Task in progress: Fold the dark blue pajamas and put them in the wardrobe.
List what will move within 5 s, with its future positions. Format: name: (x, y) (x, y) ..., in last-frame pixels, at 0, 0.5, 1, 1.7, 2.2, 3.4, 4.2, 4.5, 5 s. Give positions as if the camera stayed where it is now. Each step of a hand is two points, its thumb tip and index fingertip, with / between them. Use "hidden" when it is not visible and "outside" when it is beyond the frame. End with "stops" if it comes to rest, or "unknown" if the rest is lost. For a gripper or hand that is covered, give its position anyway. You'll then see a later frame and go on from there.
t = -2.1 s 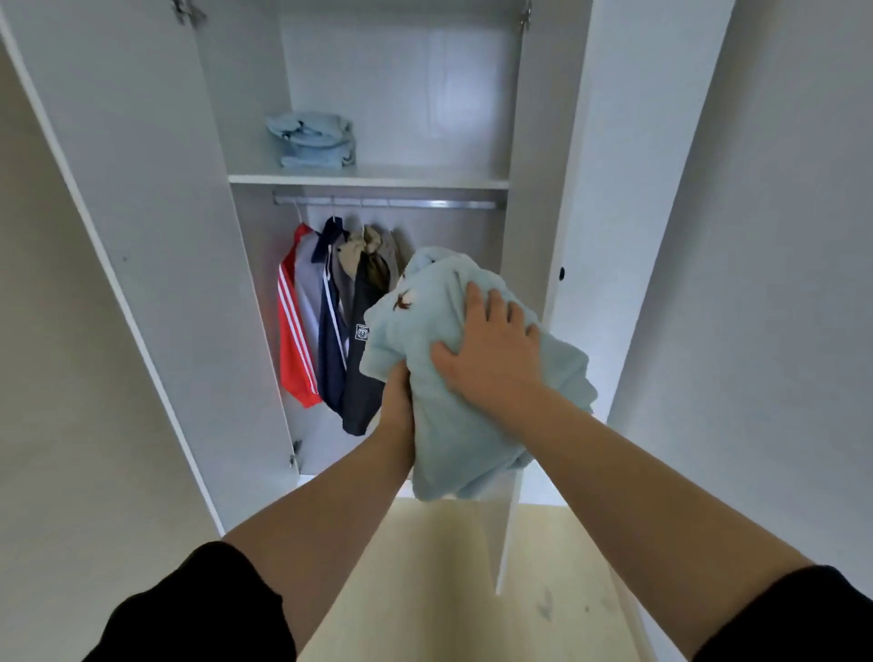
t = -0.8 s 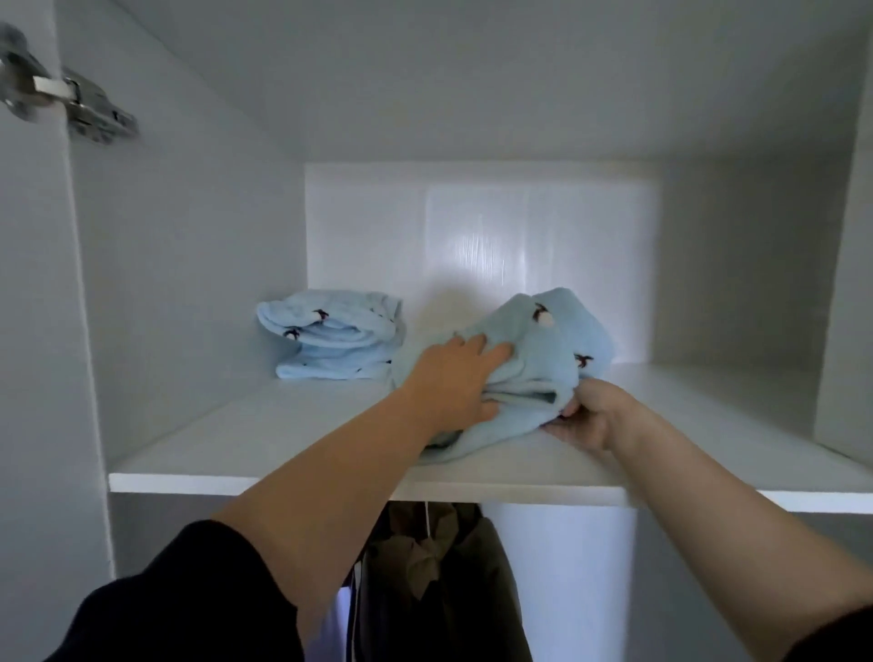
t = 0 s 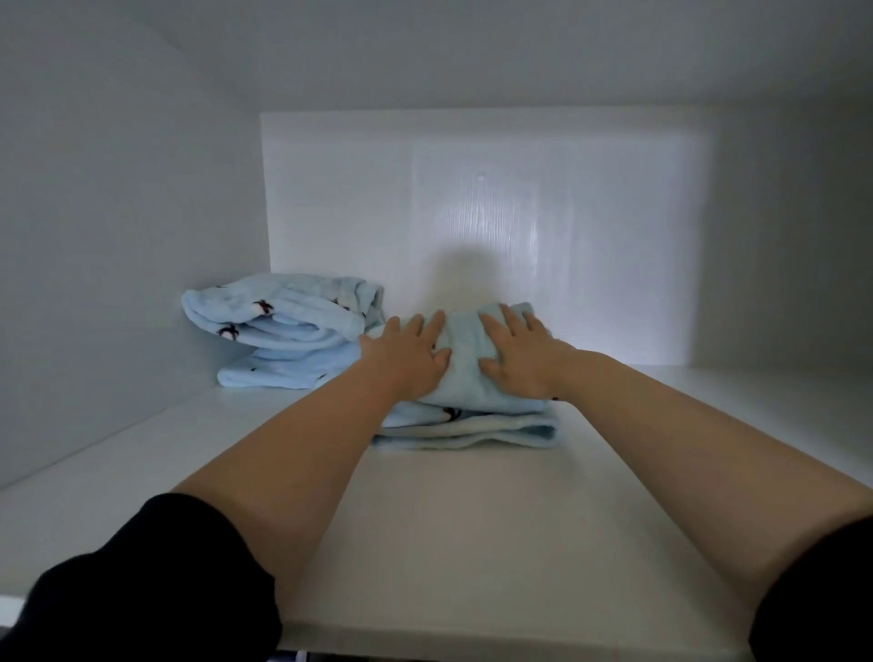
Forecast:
light blue fleece pajama garment: (467, 379) (451, 357) (445, 350) (444, 348) (444, 348) hidden hidden hidden hidden
left hand: (446, 345)/(438, 308) (431, 338)/(412, 315) (429, 337)/(413, 307) (420, 387)/(407, 326) unknown
right hand: (475, 360)/(483, 308) (450, 385)/(473, 312) (450, 370)/(469, 311) (458, 426)/(485, 340) unknown

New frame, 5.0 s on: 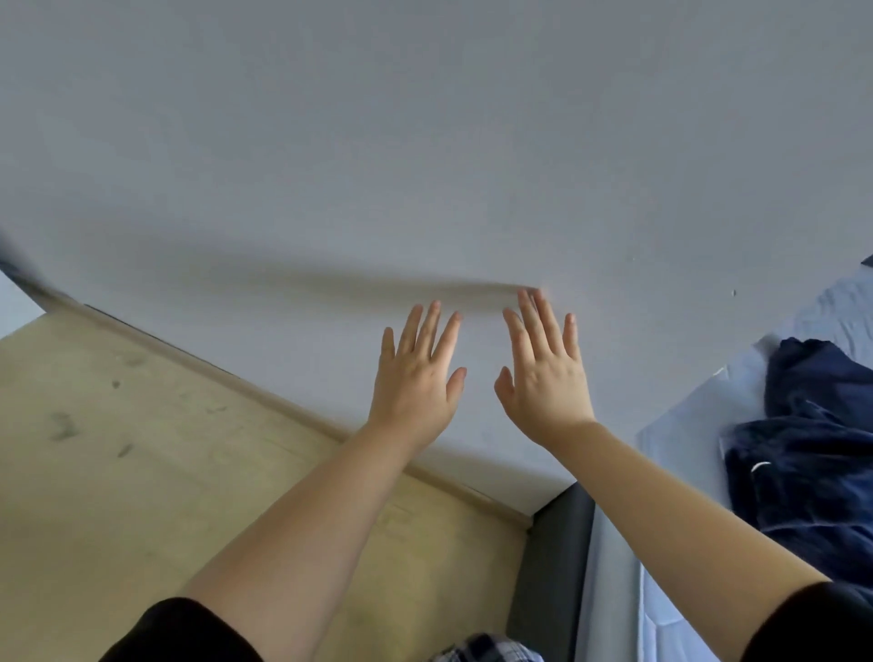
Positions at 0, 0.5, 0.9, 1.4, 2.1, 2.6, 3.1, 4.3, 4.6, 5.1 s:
dark blue velvet pajama top: (812, 491) (812, 491) (812, 491) outside (820, 612) (742, 593) (674, 590) (601, 546) (639, 582) (625, 556)
left hand: (459, 364)/(451, 312) (604, 499)/(594, 445) (703, 596)/(701, 548) (666, 563)/(662, 545) (658, 577)/(645, 570) (576, 544)/(570, 536) (610, 538)/(608, 535) (585, 556)/(580, 519) (653, 600)/(577, 539) (659, 609)/(638, 561)
right hand: (511, 372)/(515, 313) (660, 495)/(665, 440) (725, 581)/(746, 536) (774, 547)/(761, 531) (713, 613)/(704, 592) (688, 582)/(715, 520) (728, 555)/(717, 548) (695, 569)/(699, 542) (805, 599)/(787, 590) unknown

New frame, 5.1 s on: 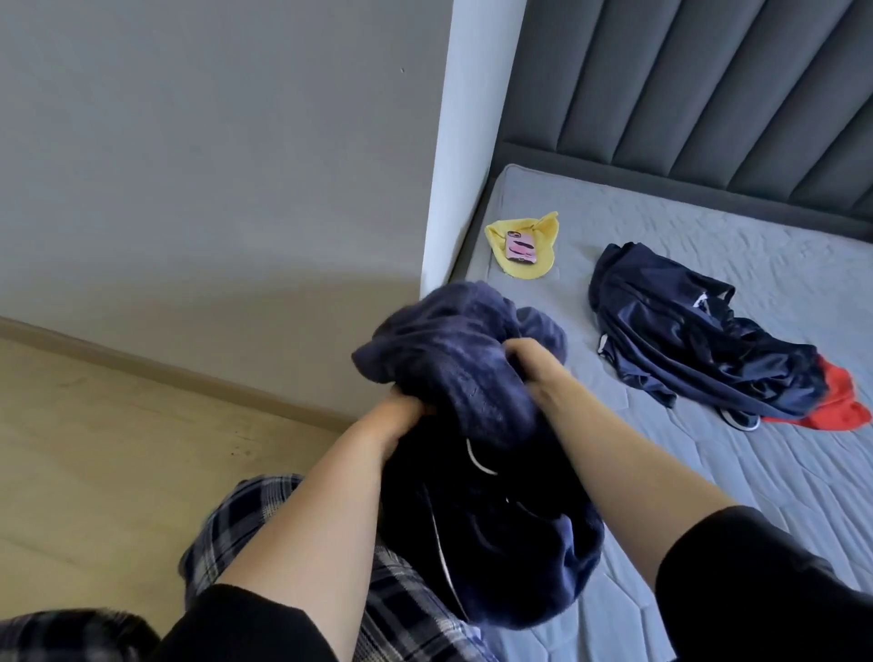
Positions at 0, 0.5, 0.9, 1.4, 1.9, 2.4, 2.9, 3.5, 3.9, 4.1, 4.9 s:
dark blue velvet pajama top: (491, 450) (489, 425) (475, 434) (466, 443) (464, 446) (464, 438) (444, 431) (130, 369) outside outside outside
left hand: (440, 404)/(433, 381) (398, 400)/(401, 408) (472, 411)/(460, 456) (446, 367)/(441, 344) (477, 410)/(474, 382) (479, 400)/(477, 407) (308, 280)/(306, 198) outside unknown

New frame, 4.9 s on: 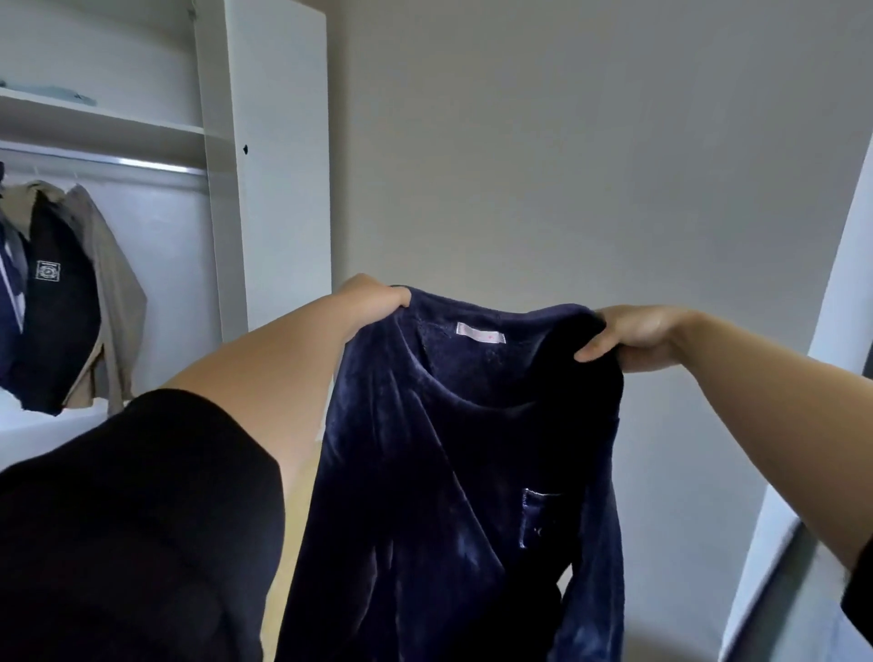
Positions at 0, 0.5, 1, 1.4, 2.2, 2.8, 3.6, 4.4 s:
dark blue velvet pajama top: (464, 491) (466, 511) (671, 400) outside outside outside outside outside
left hand: (411, 304)/(397, 315) (387, 352)/(379, 347) (528, 138)/(547, 122) outside outside outside outside outside
right hand: (573, 370)/(544, 351) (605, 333)/(605, 332) outside unknown

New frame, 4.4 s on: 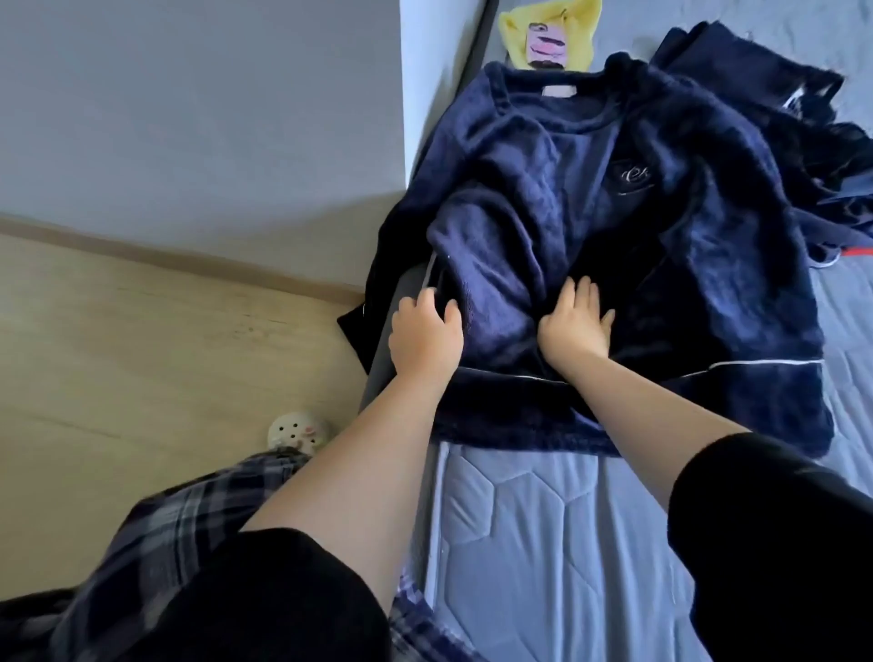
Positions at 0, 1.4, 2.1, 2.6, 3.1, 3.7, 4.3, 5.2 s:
dark blue velvet pajama top: (580, 259) (584, 314) (576, 335) (561, 323) (582, 323) (589, 321) (585, 305) (604, 316)
left hand: (450, 298)/(429, 284) (577, 442)/(582, 383) (515, 343)/(537, 357) (601, 430)/(599, 373) (641, 526)/(633, 510) (614, 446)/(624, 444) (598, 362)/(548, 357) (627, 485)/(649, 444)
right hand: (557, 316)/(573, 277) (711, 343)/(706, 323) (667, 264)/(671, 281) (736, 374)/(775, 380) (777, 477)/(768, 467) (789, 419)/(796, 408) (793, 425)/(789, 378) (844, 460)/(833, 442)

